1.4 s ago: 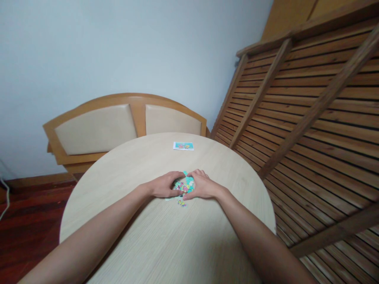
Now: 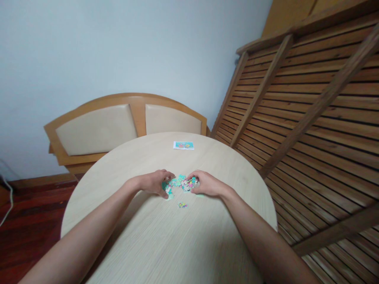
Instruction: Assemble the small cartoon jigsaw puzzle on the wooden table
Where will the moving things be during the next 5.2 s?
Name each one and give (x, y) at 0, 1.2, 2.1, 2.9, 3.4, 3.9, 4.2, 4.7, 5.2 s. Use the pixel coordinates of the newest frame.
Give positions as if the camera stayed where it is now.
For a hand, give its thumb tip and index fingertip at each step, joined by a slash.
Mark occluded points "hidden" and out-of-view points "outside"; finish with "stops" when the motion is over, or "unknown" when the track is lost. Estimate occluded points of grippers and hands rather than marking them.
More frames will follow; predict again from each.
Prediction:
left hand: (167, 198)/(175, 181) (175, 192)/(181, 179) (172, 198)/(176, 182) (174, 196)/(176, 192) (173, 194)/(176, 194) (177, 183)/(178, 180) (181, 190)/(183, 175) (177, 186)/(183, 175) (180, 190)/(183, 178)
right hand: (193, 192)/(187, 181) (188, 192)/(189, 181) (199, 200)/(196, 184) (201, 195)/(198, 188) (203, 185)/(195, 183) (196, 178)/(189, 178) (184, 196)/(181, 179) (192, 182)/(182, 176) (184, 198)/(185, 184)

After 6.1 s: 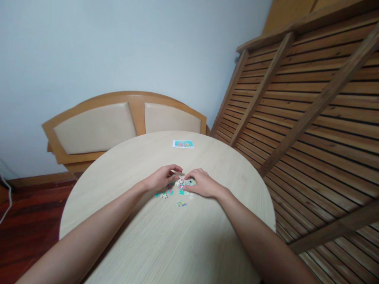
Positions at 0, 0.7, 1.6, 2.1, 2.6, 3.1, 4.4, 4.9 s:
left hand: (178, 178)/(181, 172) (169, 187)/(177, 180) (170, 191)/(174, 186) (176, 188)/(177, 184) (178, 184)/(179, 184) (179, 176)/(180, 176) (179, 184)/(182, 182) (176, 183)/(178, 180)
right hand: (184, 189)/(185, 180) (186, 192)/(187, 187) (187, 180)/(188, 182) (189, 173)/(190, 174) (186, 182)/(187, 176) (182, 178)/(180, 177) (190, 178)/(185, 176) (184, 184)/(185, 183)

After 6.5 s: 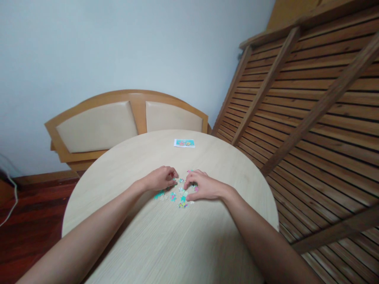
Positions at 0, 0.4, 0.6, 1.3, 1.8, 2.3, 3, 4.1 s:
left hand: (176, 183)/(177, 179) (180, 190)/(180, 188) (177, 186)/(177, 185) (181, 191)/(179, 190) (168, 188)/(164, 183) (164, 197)/(163, 194) (174, 175)/(175, 176) (171, 190)/(175, 179)
right hand: (187, 199)/(184, 190) (183, 195)/(183, 188) (185, 195)/(185, 189) (182, 201)/(182, 190) (187, 187)/(183, 184) (190, 180)/(184, 177) (176, 182)/(176, 174) (187, 190)/(187, 173)

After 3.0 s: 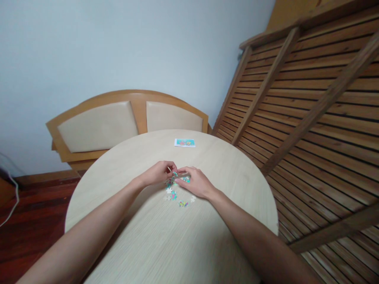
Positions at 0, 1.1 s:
left hand: (174, 174)/(175, 175) (172, 189)/(176, 178)
right hand: (177, 181)/(176, 173) (187, 188)/(188, 172)

